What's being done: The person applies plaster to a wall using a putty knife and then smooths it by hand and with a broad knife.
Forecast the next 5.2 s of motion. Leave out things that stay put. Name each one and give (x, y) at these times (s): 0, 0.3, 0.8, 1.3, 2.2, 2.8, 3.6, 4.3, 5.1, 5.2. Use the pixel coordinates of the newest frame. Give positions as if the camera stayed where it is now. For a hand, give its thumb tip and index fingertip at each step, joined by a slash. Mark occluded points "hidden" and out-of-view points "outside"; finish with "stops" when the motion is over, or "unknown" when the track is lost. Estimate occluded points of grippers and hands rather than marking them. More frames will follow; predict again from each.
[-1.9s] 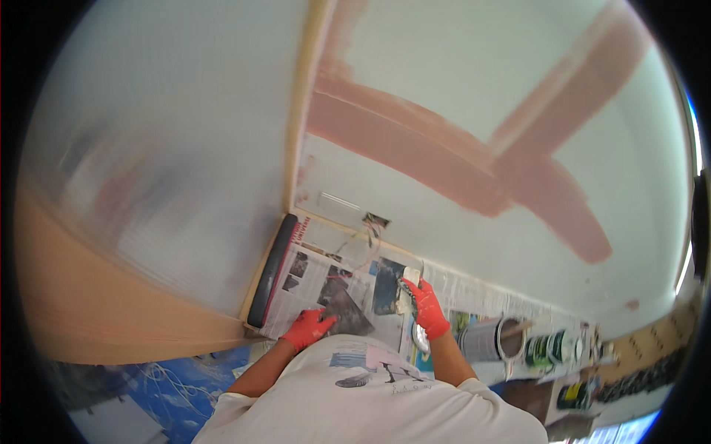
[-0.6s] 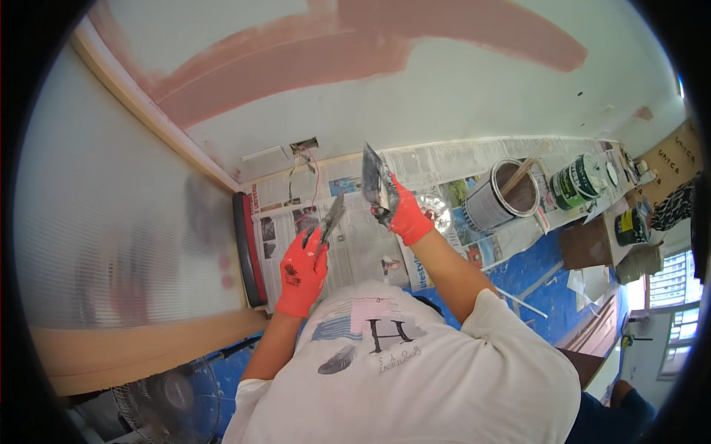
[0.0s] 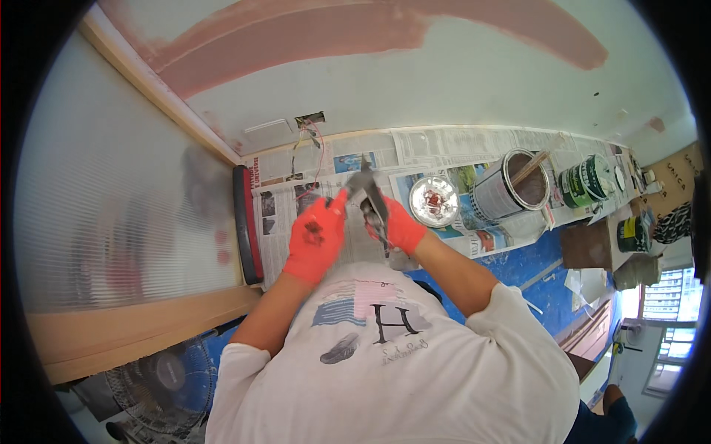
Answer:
wide putty knife with blue-grey handle: (355, 184) (314, 183) (300, 209) (322, 212) (348, 241) (379, 229) (414, 224) (511, 191) (511, 180) (511, 179)
rectangular dark scraper with whitish grip: (375, 202) (403, 169) (338, 217) (404, 205) (539, 255) (548, 194) (563, 213) (641, 256) (583, 270) (581, 269)
wooden stirring stick: (530, 168) (530, 168) (530, 168) (530, 168) (530, 168) (534, 170) (552, 186) (610, 187) (572, 205) (572, 207)
left hand: (336, 212)/(339, 191) (296, 193)/(315, 193) (320, 213)/(333, 221) (317, 238)/(310, 228) (332, 241)/(333, 253) (376, 245)/(374, 238) (408, 240)/(406, 236) (494, 194)/(492, 191) (488, 184)/(493, 178) (489, 186)/(494, 181)
right hand: (382, 190)/(368, 203) (410, 184)/(410, 169) (344, 231)/(337, 209) (418, 207)/(412, 190) (563, 236)/(561, 219) (534, 152)/(535, 151) (556, 184)/(553, 170) (647, 200)/(637, 192) (596, 230)/(592, 214) (589, 236)/(591, 221)

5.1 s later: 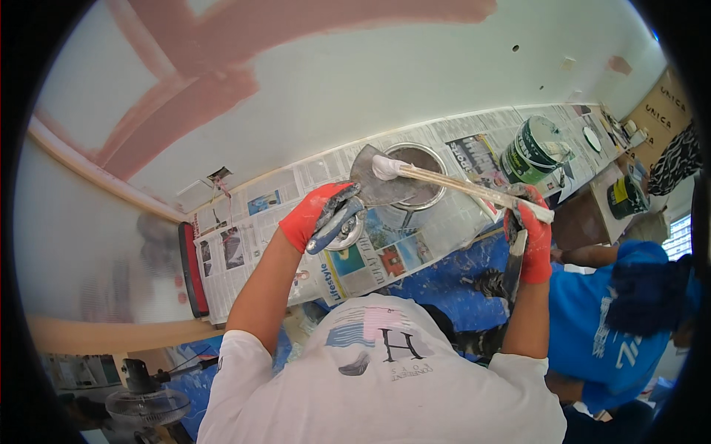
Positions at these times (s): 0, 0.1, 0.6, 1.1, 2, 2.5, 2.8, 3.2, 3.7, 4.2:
wide putty knife with blue-grey handle: (377, 183) (376, 182) (365, 176) (366, 173) (255, 171) (252, 217) (251, 221) (235, 247) (240, 252) (256, 251)
rectangular dark scraper with whitish grip: (515, 264) (511, 264) (495, 282) (519, 293) (474, 249) (406, 332) (404, 272) (337, 236) (340, 236) (329, 240)
wooden stirring stick: (461, 186) (460, 190) (436, 206) (470, 196) (429, 183) (425, 188) stops
left hand: (341, 197)/(356, 187) (343, 199)/(358, 190) (342, 189)/(355, 191) (339, 188)/(349, 182) (258, 212)/(250, 195) (244, 248)/(254, 244) (247, 262)/(244, 241) (232, 273)/(239, 265) (241, 286)/(240, 271) (252, 283)/(256, 268)
right hand: (520, 207)/(517, 187) (511, 219)/(515, 197) (487, 250)/(480, 225) (506, 249)/(510, 219) (458, 194)/(464, 175) (414, 323)/(415, 312) (403, 274)/(405, 258) (346, 249)/(340, 233) (351, 249)/(343, 233) (329, 231)/(329, 228)

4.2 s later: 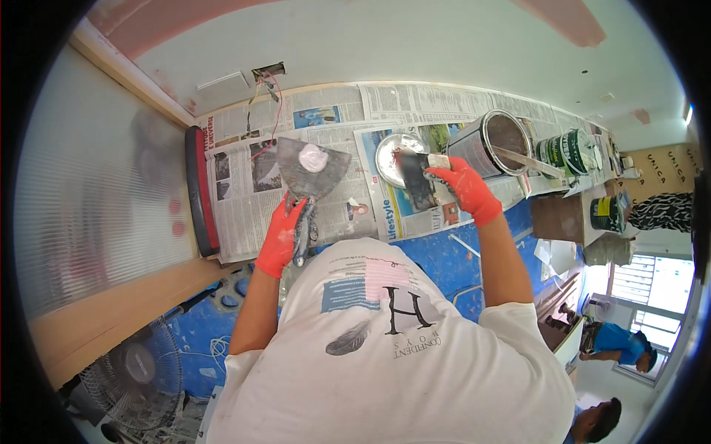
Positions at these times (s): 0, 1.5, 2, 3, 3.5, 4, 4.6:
wide putty knife with blue-grey handle: (311, 172) (299, 152) (274, 159) (280, 163) (272, 167) (269, 189) (247, 138)
rectangular dark scraper with whitish grip: (423, 179) (319, 161) (288, 177) (295, 155) (293, 165) (304, 183) (368, 140)
left hand: (301, 212)/(304, 192) (293, 193)/(287, 173) (273, 194)/(276, 179) (278, 196)/(274, 181) (267, 201)/(274, 184) (230, 222)/(258, 210) (238, 188)/(251, 177)
right hand: (431, 170)/(423, 165) (322, 179)/(318, 157) (292, 193)/(284, 174) (298, 173)/(292, 151) (304, 180)/(286, 158) (336, 211)/(295, 187) (384, 168)/(358, 140)

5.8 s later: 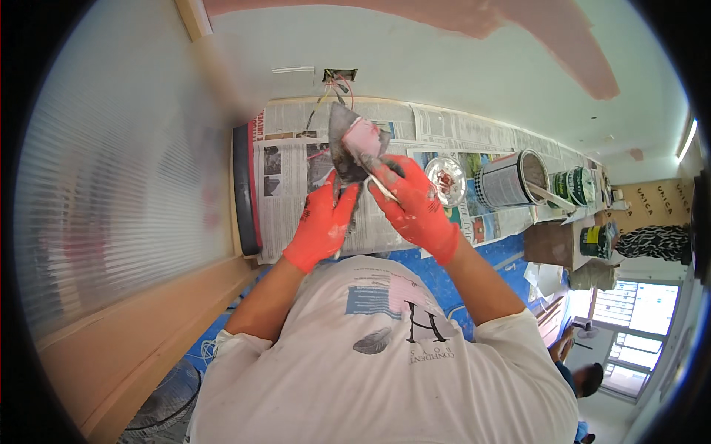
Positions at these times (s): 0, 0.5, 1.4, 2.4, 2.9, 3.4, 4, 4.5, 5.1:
wide putty knife with blue-grey handle: (352, 148) (354, 153) (374, 199) (358, 140) (374, 151) (380, 183) (366, 187) (366, 138) (352, 135)
rectangular dark scraper with whitish grip: (375, 173) (389, 171) (437, 186) (431, 154) (421, 145) (491, 112) (431, 182) (472, 146) (392, 160)
left hand: (350, 193)/(338, 174) (346, 189)/(347, 173) (319, 223)/(350, 225) (331, 224)/(343, 194) (346, 226)/(355, 197) (338, 203)/(361, 210) (290, 217)/(334, 208) (312, 202)/(330, 179) (345, 207)/(351, 179)
right hand: (383, 183)/(379, 160) (391, 190)/(386, 167) (470, 213)/(436, 188) (432, 174)/(445, 140) (429, 162)/(436, 134) (480, 154)/(501, 131) (472, 217)/(430, 205) (492, 177)/(480, 147) (391, 177)/(383, 159)

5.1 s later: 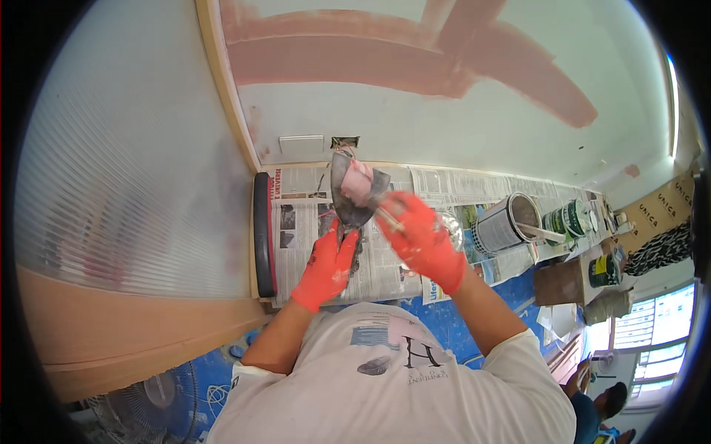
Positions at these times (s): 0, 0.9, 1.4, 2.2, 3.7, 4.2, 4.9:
wide putty knife with blue-grey handle: (354, 193) (361, 194) (352, 191) (360, 235) (379, 260) (352, 243) (356, 200)
rectangular dark scraper with whitish grip: (383, 210) (394, 187) (367, 200) (412, 224) (425, 194) (403, 253) (448, 201)
left hand: (350, 255)/(354, 230) (356, 253)/(358, 226) (356, 238)/(351, 219) (319, 254)/(336, 260) (353, 293)/(358, 277) (314, 263)/(322, 273) (338, 255)/(337, 232)
right hand: (383, 224)/(375, 209) (389, 210)/(389, 192) (380, 215)/(376, 198) (446, 242)/(406, 225) (437, 214)/(436, 189) (416, 278)/(397, 260) (442, 213)/(439, 189)

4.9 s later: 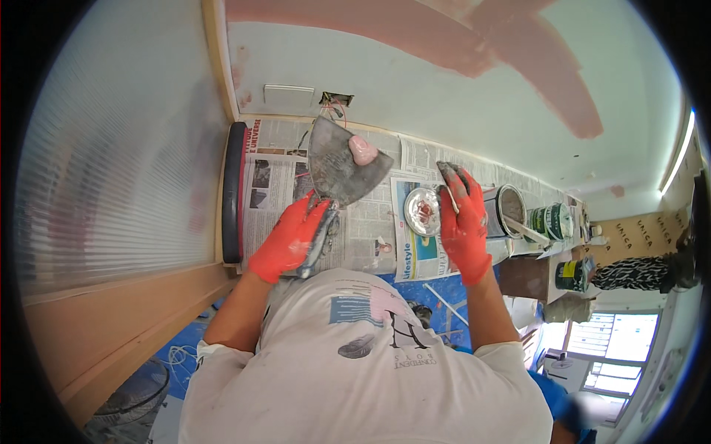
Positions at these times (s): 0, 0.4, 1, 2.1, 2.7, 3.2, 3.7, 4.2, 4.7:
wide putty knife with blue-grey handle: (343, 166) (358, 168) (345, 170) (361, 218) (386, 252) (346, 222) (343, 210) (323, 253) (328, 260)
rectangular dark scraper with whitish grip: (448, 185) (394, 185) (382, 171) (420, 223) (429, 230) (424, 216) (396, 212) (405, 266) (386, 208)
left hand: (315, 225)/(317, 200) (336, 223)/(335, 202) (327, 223)/(330, 199) (322, 245)/(335, 238) (366, 295)/(375, 287) (339, 268)/(347, 270) (322, 291)/(335, 260) (277, 280)/(286, 292) (281, 298)/(294, 308)
right hand: (438, 197)/(441, 171) (389, 199)/(397, 176) (373, 197)/(377, 173) (430, 252)/(424, 229) (444, 236)/(432, 228) (433, 239)/(433, 213) (407, 238)/(409, 207) (404, 288)/(406, 267) (422, 227)/(390, 227)

